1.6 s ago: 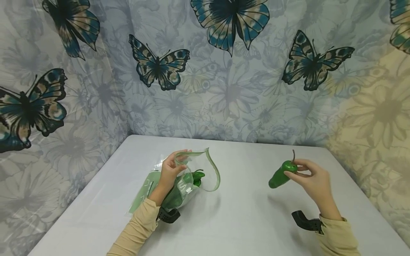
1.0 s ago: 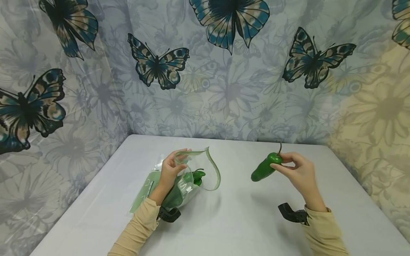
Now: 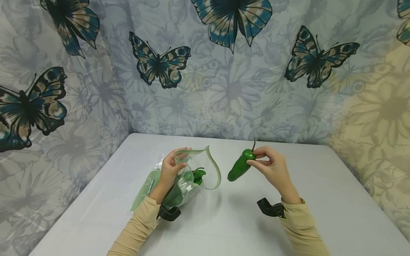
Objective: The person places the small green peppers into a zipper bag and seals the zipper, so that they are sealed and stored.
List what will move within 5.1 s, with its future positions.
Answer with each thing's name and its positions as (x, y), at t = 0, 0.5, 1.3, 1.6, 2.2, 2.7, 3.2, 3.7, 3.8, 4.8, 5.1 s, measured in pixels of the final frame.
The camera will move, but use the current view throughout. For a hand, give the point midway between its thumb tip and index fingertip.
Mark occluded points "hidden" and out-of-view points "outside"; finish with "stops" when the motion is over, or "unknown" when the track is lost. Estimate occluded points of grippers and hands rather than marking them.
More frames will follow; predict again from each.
clear zipper bag with green monster print: (177, 182) (178, 183) (177, 182) (177, 182) (177, 182) (178, 183) (177, 182) (176, 182) (176, 182) (169, 183) (168, 182)
small green pepper: (242, 165) (237, 162) (218, 171) (211, 171) (205, 173) (200, 176) (197, 178) (196, 178) (196, 178) hidden hidden
left hand: (192, 156) (193, 157) (192, 156) (193, 157) (193, 157) (194, 158) (194, 158) (194, 158) (194, 158) (204, 166) (205, 166)
right hand: (258, 160) (255, 156) (234, 164) (229, 167) (221, 169) (216, 172) (210, 173) (208, 174) (209, 175) (204, 184) (204, 186)

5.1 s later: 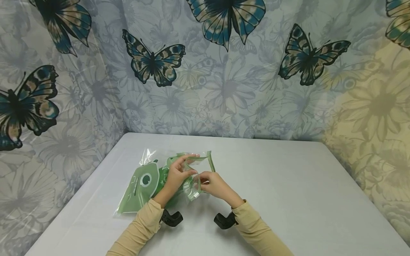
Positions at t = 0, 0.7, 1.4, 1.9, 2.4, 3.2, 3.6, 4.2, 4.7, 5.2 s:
clear zipper bag with green monster print: (164, 181) (166, 183) (171, 183) (171, 181) stops
left hand: (201, 164) (211, 171) (219, 178) (219, 181) (222, 187) (219, 205) (220, 207) stops
right hand: (200, 184) (214, 183) (231, 193) (231, 197) (231, 198) (229, 201) (224, 207) (222, 216) (222, 213) (222, 207)

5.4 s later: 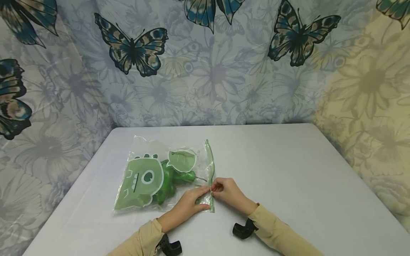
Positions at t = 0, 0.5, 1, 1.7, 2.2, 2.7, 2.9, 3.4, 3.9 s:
right hand: (217, 193) (217, 187) (217, 182) (217, 174) (215, 169) (216, 164) (215, 161) (215, 156) unknown

